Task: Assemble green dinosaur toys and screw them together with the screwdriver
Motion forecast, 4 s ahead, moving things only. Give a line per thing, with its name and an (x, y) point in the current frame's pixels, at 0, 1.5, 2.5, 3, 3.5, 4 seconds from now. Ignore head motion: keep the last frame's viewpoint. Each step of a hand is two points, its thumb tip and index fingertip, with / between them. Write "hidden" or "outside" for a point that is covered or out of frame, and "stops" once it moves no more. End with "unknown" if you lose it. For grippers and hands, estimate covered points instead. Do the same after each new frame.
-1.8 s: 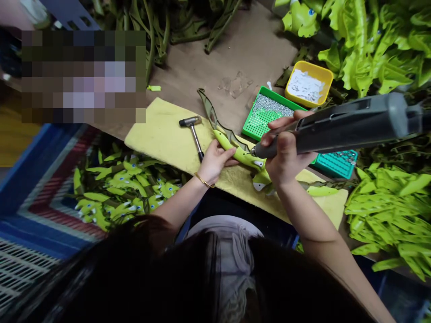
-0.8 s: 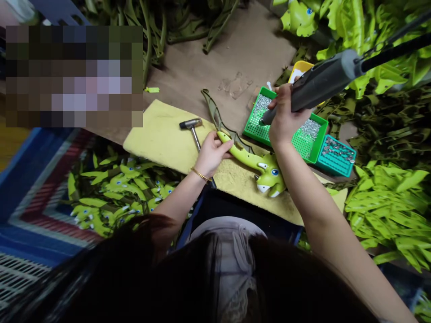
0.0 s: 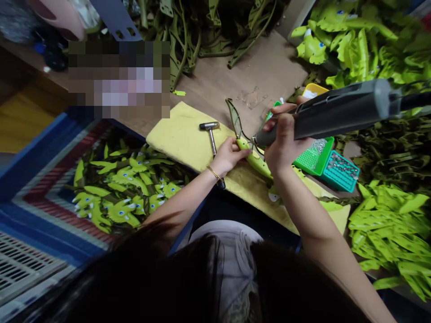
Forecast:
grey electric screwdriver: (330, 114) outside stops
assembled green dinosaur toy: (257, 162) (158, 180) (214, 155) (234, 154) (179, 154) (166, 198)
small black-handled hammer: (213, 147) (213, 147) (213, 147) (213, 147) (214, 145) (231, 136)
left hand: (255, 150)/(242, 144) (117, 197)/(119, 181) (209, 203)/(208, 189) (221, 186)/(218, 186) (174, 194)/(171, 193) (158, 223)/(145, 226)
right hand: (294, 111)/(305, 86) (303, 108)/(305, 104) (386, 192)/(360, 175) (240, 177)/(241, 173) (221, 174)/(220, 160) (242, 172)/(239, 154)

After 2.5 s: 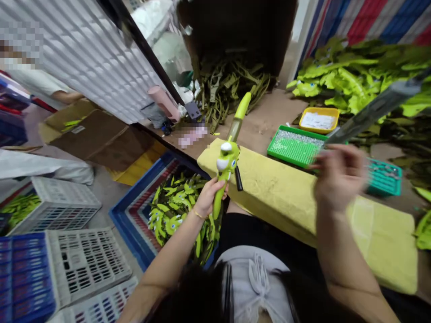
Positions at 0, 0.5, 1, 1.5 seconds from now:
assembled green dinosaur toy: (229, 156) (239, 152) (212, 161) (205, 199)
small black-handled hammer: (238, 175) (238, 175) (239, 165) (250, 155)
left hand: (226, 183)/(228, 182) (233, 173)/(236, 181) (208, 182)/(207, 188) (199, 215)/(191, 218)
right hand: (338, 152)/(322, 148) (240, 160)/(243, 162) (240, 178)/(241, 170) (253, 172)/(251, 161)

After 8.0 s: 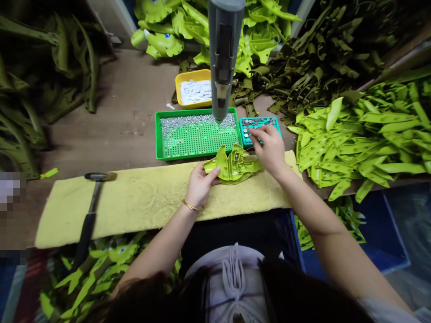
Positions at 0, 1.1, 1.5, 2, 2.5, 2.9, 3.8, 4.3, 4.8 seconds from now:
hollow green dinosaur shell half: (239, 167) (231, 182) (233, 180) (232, 181) (235, 182) (233, 191) (229, 191) (232, 183) (236, 182)
dark olive plastic frame piece: hidden hidden hidden hidden hidden hidden hidden (28, 135) (160, 192)
left hand: (224, 168)/(216, 163) (214, 178)/(207, 173) (216, 177)/(209, 172) (223, 178)/(216, 173) (221, 182)/(213, 174) (222, 167)/(218, 164) (49, 143)/(13, 135) (55, 145)/(54, 150) (183, 200)/(173, 182)
right hand: (248, 139)/(245, 135) (269, 149)/(269, 150) (263, 149)/(264, 153) (240, 168)/(239, 165) (246, 174)/(247, 159) (250, 185)/(245, 177) (237, 194)/(232, 187) (240, 188)/(236, 185) (243, 183)/(242, 181)

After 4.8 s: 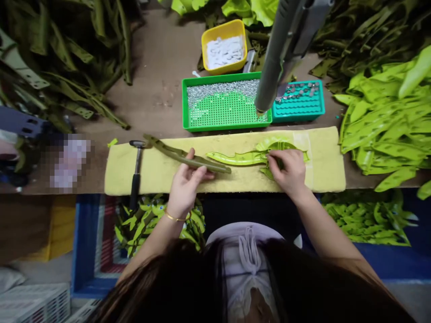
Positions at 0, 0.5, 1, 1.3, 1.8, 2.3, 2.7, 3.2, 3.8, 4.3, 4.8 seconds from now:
hollow green dinosaur shell half: (261, 156) (266, 155) (269, 155) (273, 157) (273, 158) (273, 155) (275, 157) (276, 157) (270, 152) (267, 153) (268, 156)
dark olive plastic frame piece: (187, 158) (182, 164) (201, 150) (213, 160) (214, 161) (215, 162) (215, 162) (216, 160) (209, 159) stops
left hand: (208, 167)/(198, 151) (219, 177)/(208, 172) (251, 160)/(249, 148) (259, 165)/(258, 153) (262, 164)/(261, 151) (262, 166)/(259, 152) (260, 166)/(261, 150) (260, 164)/(263, 151) stops
right hand: (269, 159)/(268, 156) (272, 158)/(271, 155) (276, 161)/(272, 153) (280, 165)/(276, 160) (279, 161)/(274, 157) (280, 160)/(276, 156) (290, 160)/(288, 148) (287, 154)/(287, 140) (272, 160)/(271, 155) stops

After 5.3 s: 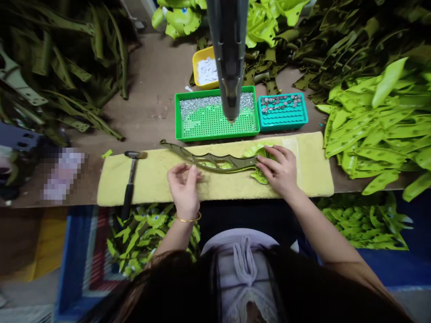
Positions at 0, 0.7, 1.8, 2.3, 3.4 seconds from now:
left hand: (200, 165)/(193, 162) (194, 165)/(173, 155) (255, 178)/(254, 168) (254, 180)/(256, 172) (259, 174)/(256, 174)
right hand: (259, 165)/(257, 158) (256, 176)/(260, 157) (260, 175)/(260, 173) (265, 176)/(264, 170) (263, 181)/(264, 178)

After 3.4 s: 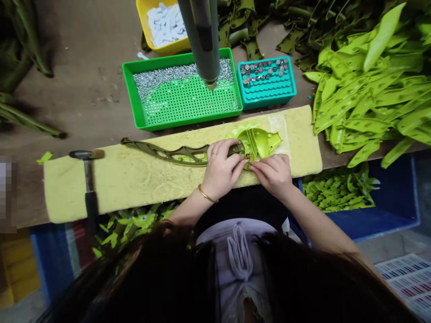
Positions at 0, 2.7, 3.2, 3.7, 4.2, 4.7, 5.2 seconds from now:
hollow green dinosaur shell half: (251, 147) (247, 146) (252, 150) (252, 150) (252, 150) (252, 150) (237, 163)
dark olive plastic frame piece: (185, 155) (183, 157) (183, 157) (183, 157) (183, 157) (183, 157) (164, 156)
green dinosaur shell half with blue eye: hidden hidden (194, 182) (212, 200) (227, 146) stops
left hand: (247, 160)/(244, 161) outside (165, 189)/(164, 174) (188, 200)/(186, 193) (178, 178)/(175, 170) (180, 177)/(175, 169) (191, 154)/(191, 156)
right hand: (252, 167)/(253, 164) (255, 167)/(250, 163) (238, 213)/(230, 198) (243, 200)/(227, 181) (261, 154)/(253, 128) stops

